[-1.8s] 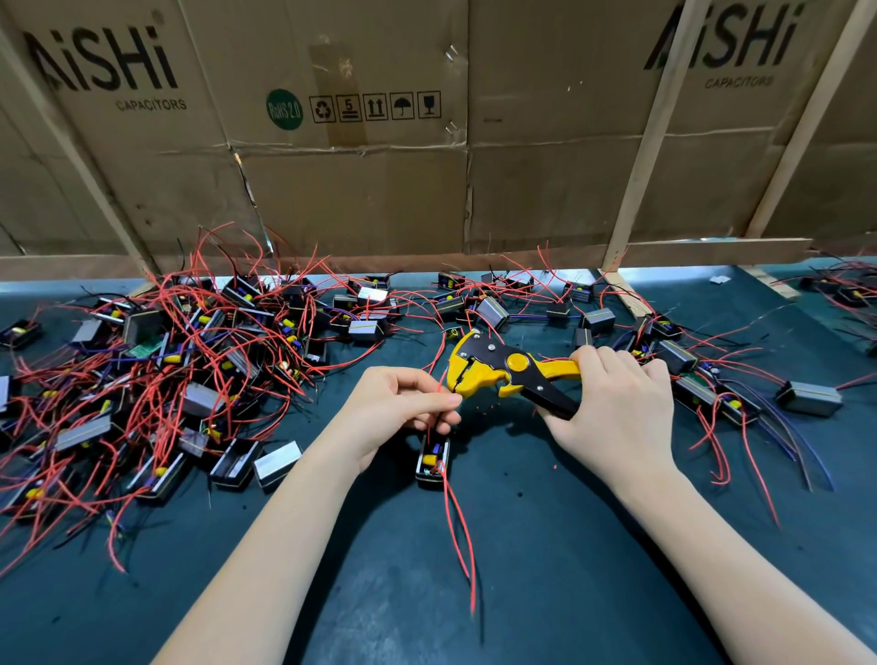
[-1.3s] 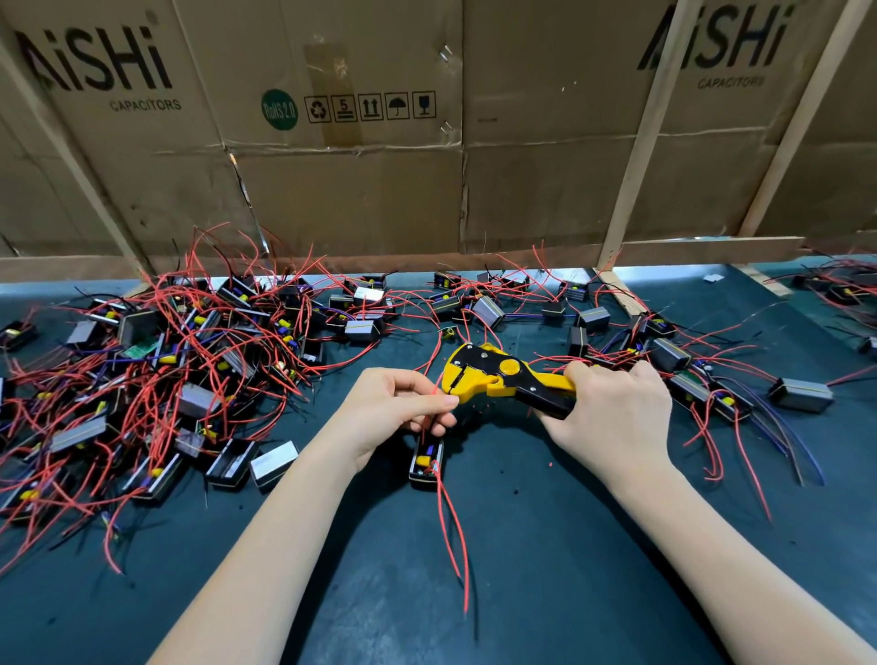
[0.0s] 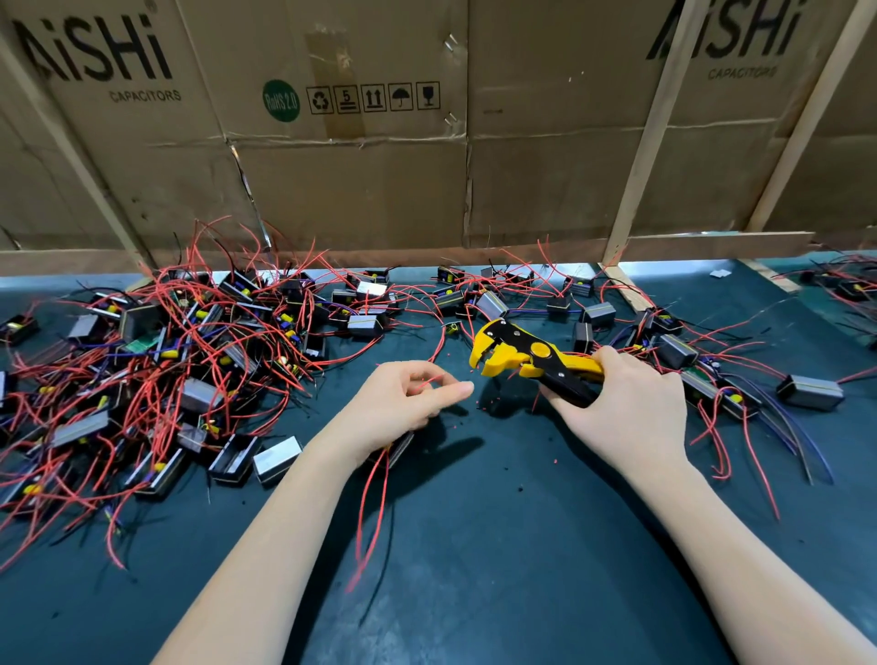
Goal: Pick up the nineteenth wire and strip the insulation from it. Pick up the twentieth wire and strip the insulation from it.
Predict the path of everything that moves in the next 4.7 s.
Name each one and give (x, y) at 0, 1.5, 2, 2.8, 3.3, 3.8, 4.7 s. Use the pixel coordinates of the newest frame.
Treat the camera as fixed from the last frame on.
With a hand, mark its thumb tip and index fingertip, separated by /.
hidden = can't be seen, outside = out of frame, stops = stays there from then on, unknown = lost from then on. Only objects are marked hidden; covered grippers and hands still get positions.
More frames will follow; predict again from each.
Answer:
yellow and black wire stripper: (539, 357) (513, 363) (510, 367) (530, 361) (576, 325) (589, 319) (594, 325)
black cased module with red wires: (395, 447) (407, 449) (415, 461) (391, 446) (376, 444) (387, 440) (589, 412)
left hand: (472, 390)/(462, 392) (441, 389)/(447, 398) (441, 394)/(448, 404) (433, 385)/(443, 400) (446, 368)/(443, 380) (417, 400)/(403, 406) (334, 369)/(337, 360)
right hand: (544, 382)/(594, 370) (532, 390)/(578, 377) (527, 398)/(576, 384) (539, 388)/(594, 370) (569, 355)/(618, 364) (581, 347)/(626, 358) (579, 369)/(569, 384)

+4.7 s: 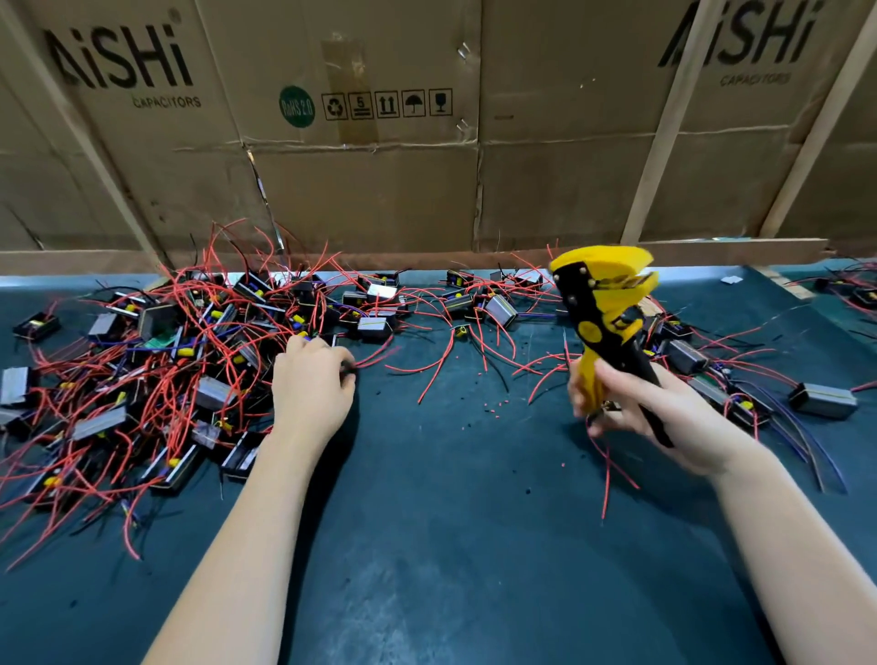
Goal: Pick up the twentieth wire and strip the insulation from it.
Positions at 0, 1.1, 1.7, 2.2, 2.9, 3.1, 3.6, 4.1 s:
yellow and black wire stripper: (603, 329) (603, 318) (602, 317) (594, 320) (578, 328) stops
black cased module with purple and yellow parts: hidden (329, 353) (327, 358) (358, 348) (379, 366) (386, 372) (405, 389) (403, 391)
left hand: (344, 370)/(347, 361) (280, 374)/(287, 341) (330, 353)/(328, 344) (353, 349)/(359, 334) (366, 326)/(373, 312) (348, 336)/(362, 327) (411, 391)/(405, 290) (373, 357)/(383, 351)
right hand: (588, 372)/(578, 387) (577, 363)/(586, 362) (578, 364)/(585, 361) (576, 365)/(581, 362) (567, 374)/(571, 368) (564, 376)/(569, 369) (559, 372)/(574, 366) (569, 379)/(572, 369)

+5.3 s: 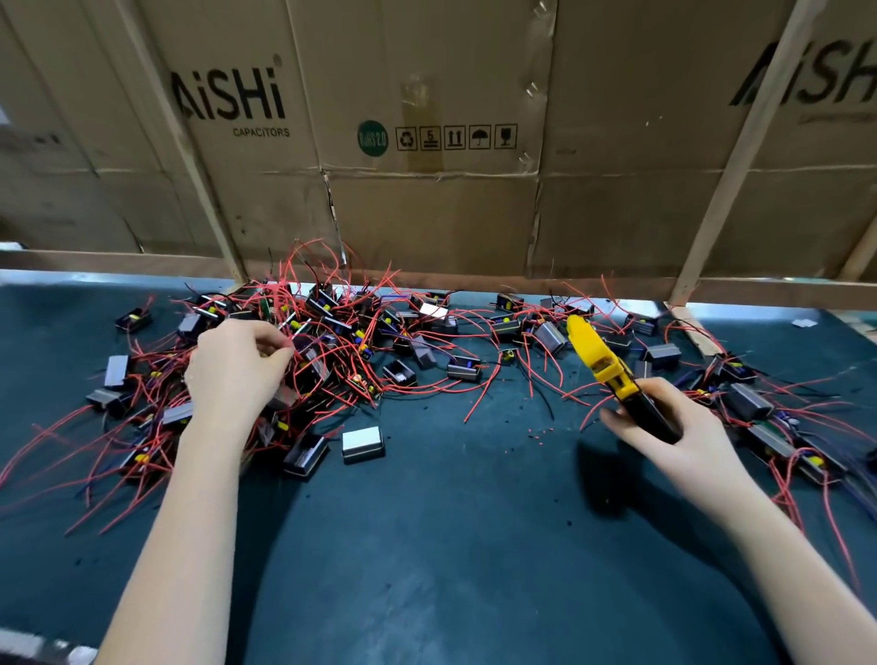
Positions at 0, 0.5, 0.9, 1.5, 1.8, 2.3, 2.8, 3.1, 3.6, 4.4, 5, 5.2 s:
yellow and black wire stripper: (615, 377) (625, 373) (628, 372) (625, 374) (616, 377) (605, 386) (589, 386) (585, 384) (585, 389) stops
small green circuit board with red wires: hidden (370, 329) (495, 454) (493, 472) (477, 488) (479, 486) (492, 503) (505, 504) stops
left hand: (291, 346)/(293, 348) (368, 235)/(373, 232) (473, 355)/(484, 364) (493, 399)/(521, 421) (533, 454)/(531, 446) (525, 411)/(537, 438) (514, 403)/(516, 417) (511, 400)/(516, 417) (515, 403)/(518, 423) stops
right hand: (601, 420)/(614, 408) (607, 417)/(621, 405) (617, 415)/(623, 397) (608, 414)/(627, 400) (610, 414)/(644, 401) (619, 424)/(677, 397) (605, 411)/(660, 390) (605, 414)/(656, 392) (604, 416)/(655, 420) (598, 423)/(654, 412) (603, 424)/(656, 422) (601, 432)/(656, 444)

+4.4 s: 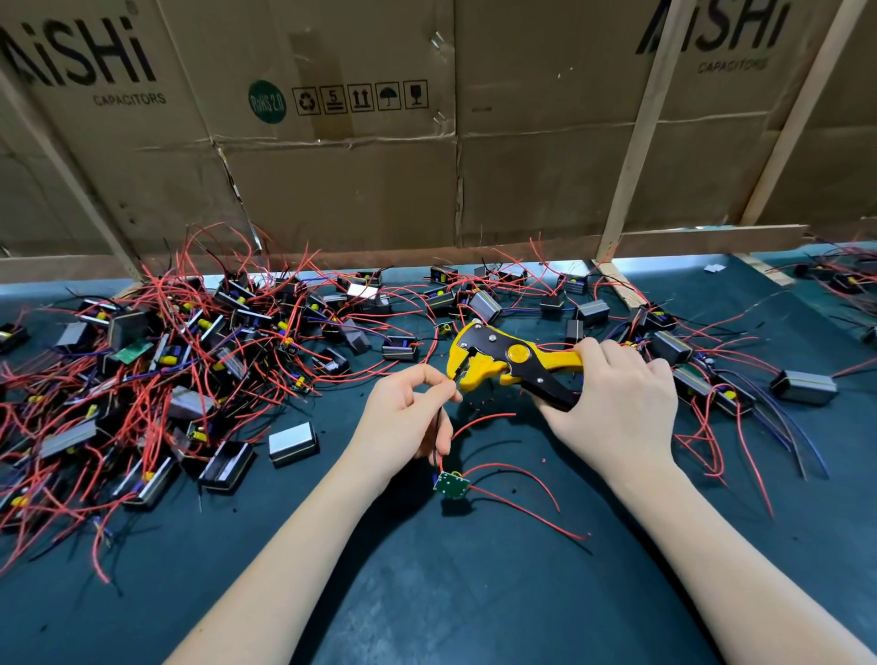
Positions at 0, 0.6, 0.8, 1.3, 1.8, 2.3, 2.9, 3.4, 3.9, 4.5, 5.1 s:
yellow and black wire stripper: (517, 359) (521, 358) (520, 358) (561, 335) (544, 349) (521, 359) (517, 361) (515, 361) (514, 362) (512, 367) (555, 340)
small green circuit board with red wires: (452, 485) (454, 484) (454, 485) (435, 481) (434, 481) (472, 486) (478, 484) (479, 483) (478, 483) (479, 483) (454, 483)
right hand: (536, 387)/(586, 369) (541, 387)/(589, 379) (539, 396)/(590, 400) (565, 367)/(625, 352) (554, 382)/(610, 364) (537, 389)/(588, 363) (539, 390)/(585, 372) (538, 394)/(581, 374) (537, 394)/(581, 372) (531, 404)/(580, 401) (556, 369)/(610, 358)

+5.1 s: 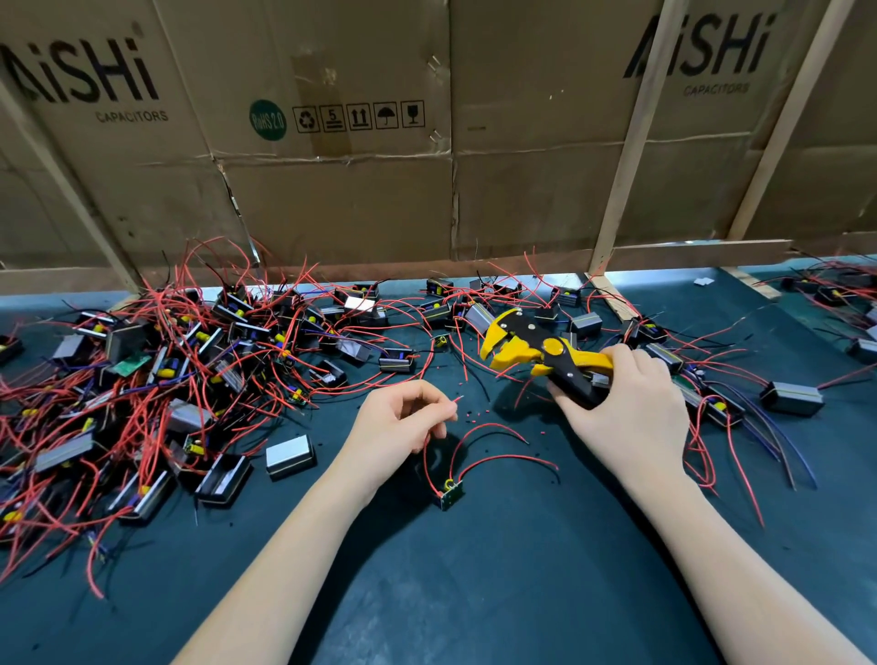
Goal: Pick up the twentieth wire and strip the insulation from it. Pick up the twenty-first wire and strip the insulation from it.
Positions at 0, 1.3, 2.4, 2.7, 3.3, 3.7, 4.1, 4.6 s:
yellow and black wire stripper: (550, 352) (652, 296) (630, 316) (627, 314) (613, 319) stops
black cased module with blue, brown and red wires: hidden hidden (253, 332) (253, 332) (253, 332) (253, 332) (248, 337) (265, 313)
left hand: (454, 408)/(449, 422) (425, 341)/(430, 323) (238, 339)/(248, 337) (272, 376)/(262, 362) (256, 365)/(233, 345) (250, 369)/(238, 350) (253, 342)/(233, 336) (248, 307)/(253, 309)
right hand: (550, 381)/(603, 370) (621, 321)/(646, 323) (600, 340)/(576, 357) (595, 342)/(572, 361) (584, 350)/(568, 362) stops

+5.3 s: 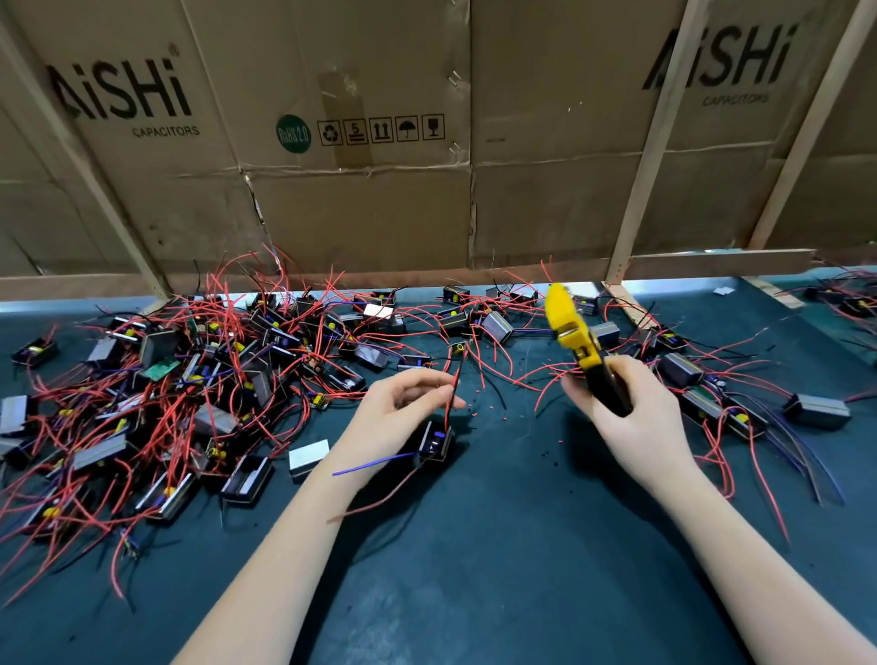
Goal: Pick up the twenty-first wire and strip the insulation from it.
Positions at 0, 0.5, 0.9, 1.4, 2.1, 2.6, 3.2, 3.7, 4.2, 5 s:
yellow and black wire stripper: (585, 350) (560, 358) (536, 370) (533, 375) (531, 379) (525, 386) (554, 371) (525, 382) stops
black cased module with blue, brown and red wires: (437, 441) (423, 468) (421, 466) (423, 472) (426, 477) (424, 487) (426, 487) (425, 492) stops
left hand: (442, 394)/(454, 388) (456, 386)/(471, 392) (468, 392)/(468, 412) (469, 397)/(474, 414) (467, 398)/(472, 416) (466, 407)/(471, 423) (466, 399)/(484, 429) (474, 404)/(491, 437) stops
right hand: (563, 383)/(582, 381) (561, 390)/(608, 366) (549, 394)/(597, 364) (556, 396)/(600, 385) (555, 400)/(598, 395) (549, 427)/(597, 426) (562, 400)/(618, 380) (539, 409)/(590, 378) (547, 404)/(593, 384) (546, 410)/(591, 394)

